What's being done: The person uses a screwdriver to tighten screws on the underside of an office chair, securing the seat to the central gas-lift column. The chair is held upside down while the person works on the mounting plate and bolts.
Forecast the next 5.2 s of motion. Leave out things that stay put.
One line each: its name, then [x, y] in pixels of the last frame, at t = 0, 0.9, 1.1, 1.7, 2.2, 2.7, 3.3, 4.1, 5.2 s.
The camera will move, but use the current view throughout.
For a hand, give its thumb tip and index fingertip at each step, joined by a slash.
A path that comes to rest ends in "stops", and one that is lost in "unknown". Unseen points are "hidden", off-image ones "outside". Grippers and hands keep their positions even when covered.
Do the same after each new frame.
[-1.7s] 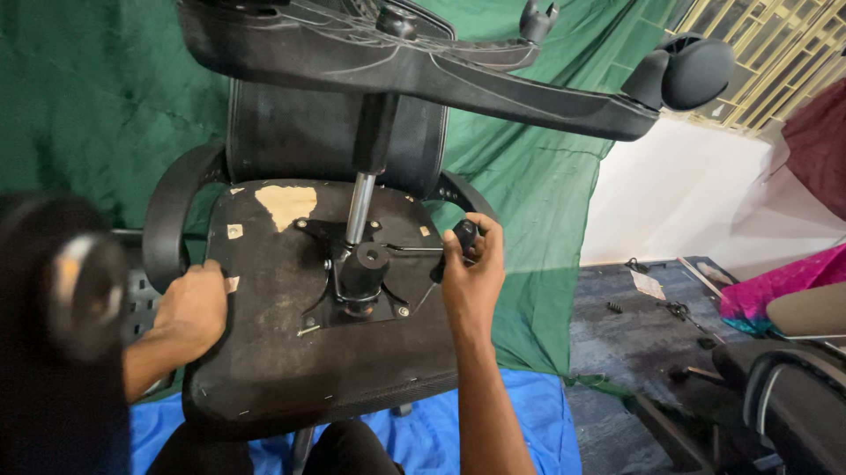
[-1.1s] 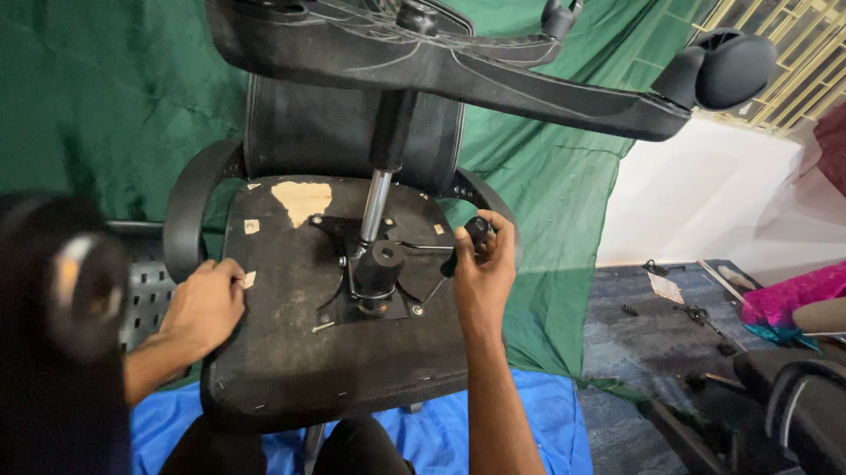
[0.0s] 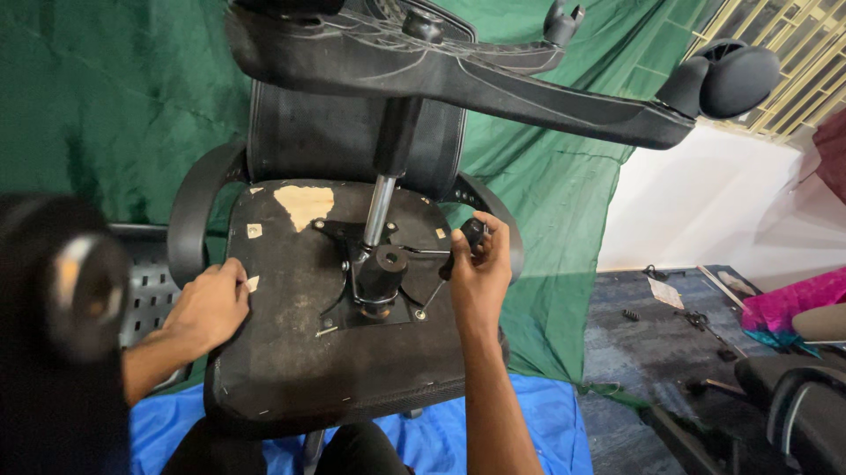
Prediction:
right hand: [455, 233]/[474, 214] [460, 225]/[483, 223] [467, 226]/[488, 225] [467, 225]/[490, 223] [464, 225]/[485, 220] [454, 223]/[474, 219] [448, 217]/[463, 214] [446, 227]/[455, 218] [464, 217]/[471, 209]

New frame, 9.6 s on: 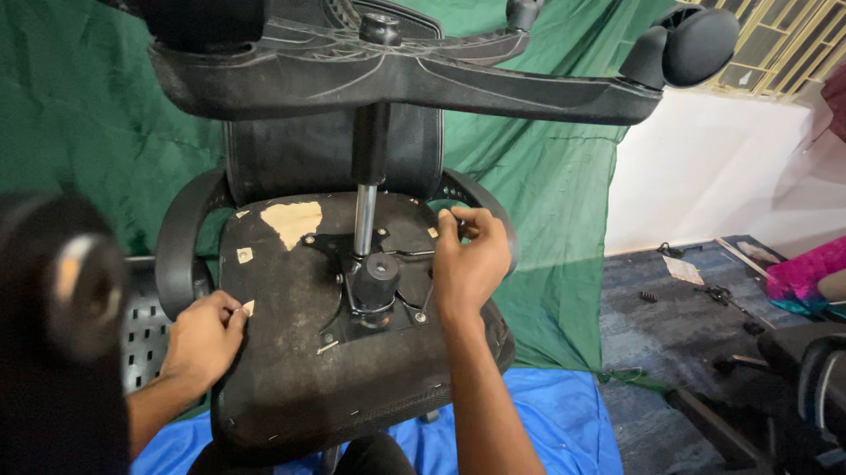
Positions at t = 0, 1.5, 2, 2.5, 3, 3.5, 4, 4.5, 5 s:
left hand: [246, 309]/[236, 310] [249, 304]/[232, 312] [240, 306]/[240, 294] [243, 312]/[244, 293] [250, 315]/[244, 300] [250, 310]/[247, 295] [252, 306]/[242, 304] [251, 310]/[234, 312] [255, 306]/[247, 291]

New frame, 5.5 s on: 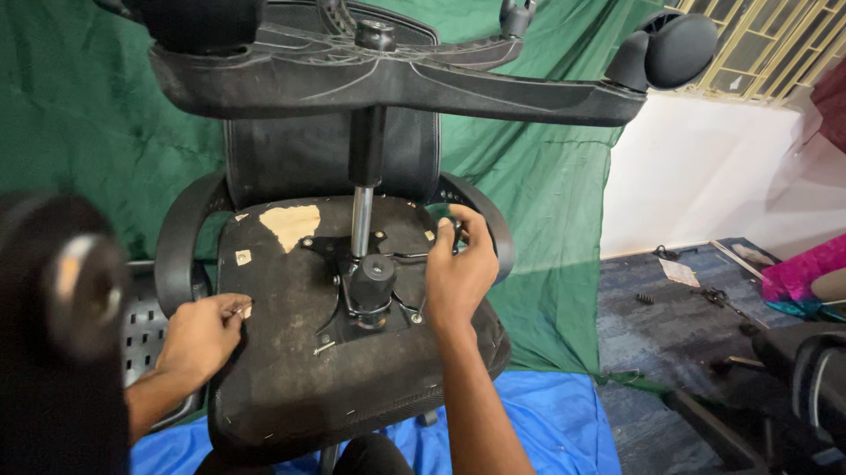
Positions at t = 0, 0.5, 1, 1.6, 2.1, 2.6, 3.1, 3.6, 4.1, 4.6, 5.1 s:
left hand: [240, 313]/[247, 296] [238, 320]/[241, 298] [250, 312]/[238, 290] [239, 311]/[247, 297] [251, 307]/[251, 293] [254, 315]/[240, 297] [252, 307]/[234, 301] [248, 307]/[233, 305] [251, 309]/[232, 308] [241, 309]/[236, 303] [249, 311]/[225, 316]
right hand: [446, 221]/[454, 212] [444, 218]/[457, 211] [446, 218]/[454, 214] [453, 218]/[454, 210] [445, 223]/[451, 215] [455, 223]/[463, 216] [450, 223]/[462, 225] [444, 221]/[460, 222] [433, 227]/[448, 230] [444, 223]/[458, 221] [448, 226]/[455, 217]

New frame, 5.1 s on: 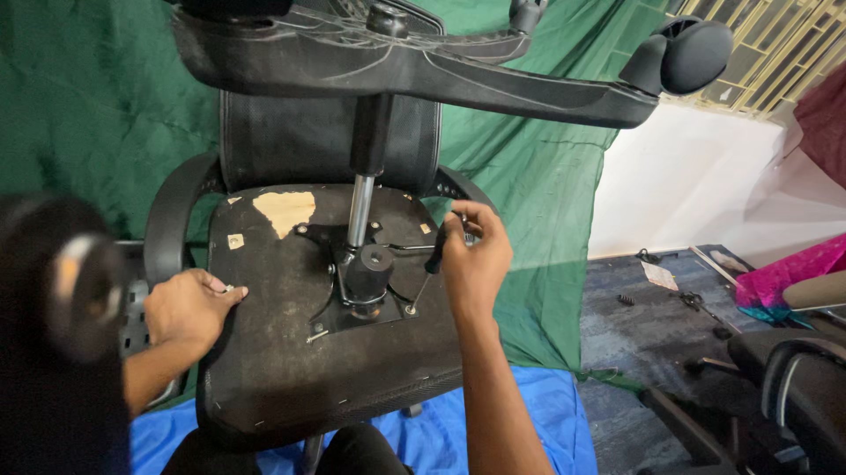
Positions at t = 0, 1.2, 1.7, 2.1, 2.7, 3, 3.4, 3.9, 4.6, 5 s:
black-handled screwdriver: [436, 257] [432, 258] [432, 259] [435, 261] [424, 271] [420, 273] [417, 274] [416, 272] [425, 268] [424, 270]
long metal bolt: [225, 290] hidden [320, 337] [310, 339] stops
silver screw with washer: [410, 310] [411, 308] [410, 306] [413, 310] [400, 316] [406, 321] [394, 323] hidden hidden hidden
left hand: [242, 296]/[218, 299] [271, 283]/[265, 271] [307, 337]/[309, 319] [383, 418]/[398, 361] [367, 383]/[364, 363] [392, 345]/[390, 304] [393, 322]/[388, 315] [397, 318]/[382, 319] [393, 323]/[384, 320] [393, 326]/[387, 316]
right hand: [451, 216]/[457, 208] [440, 213]/[459, 215] [444, 215]/[457, 217] [442, 217]/[455, 212] [427, 226]/[443, 230] [419, 238]/[427, 234] [434, 238]/[433, 226] [430, 234]/[433, 222] [429, 238]/[445, 225] [438, 231]/[447, 228]

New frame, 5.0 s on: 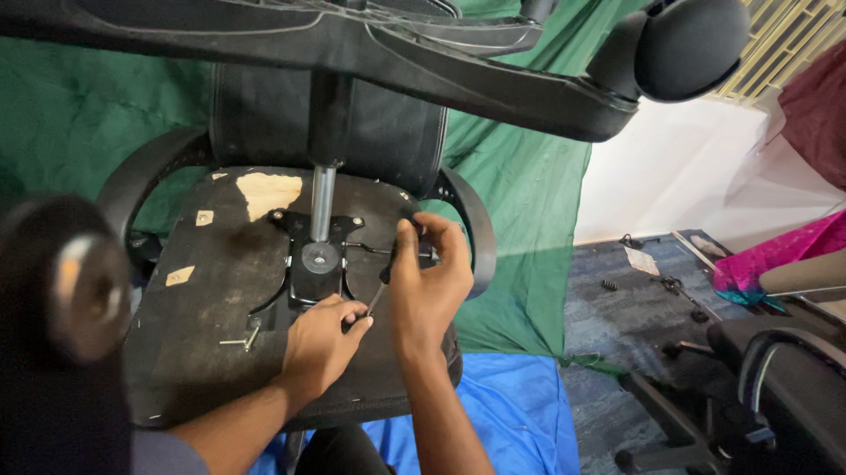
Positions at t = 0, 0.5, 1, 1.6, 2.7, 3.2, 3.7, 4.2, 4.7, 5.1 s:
black-handled screwdriver: [390, 267] [390, 268] [393, 270] [396, 271] [399, 266] [411, 266] [399, 265] [397, 263] stops
right hand: [406, 224]/[417, 221] [413, 223]/[421, 212] [411, 228]/[423, 222] [403, 222]/[423, 222] [418, 226]/[422, 214] [431, 225]/[436, 214] [418, 229]/[419, 213] [408, 226]/[420, 212] [397, 223]/[413, 212] [400, 222]/[411, 214]

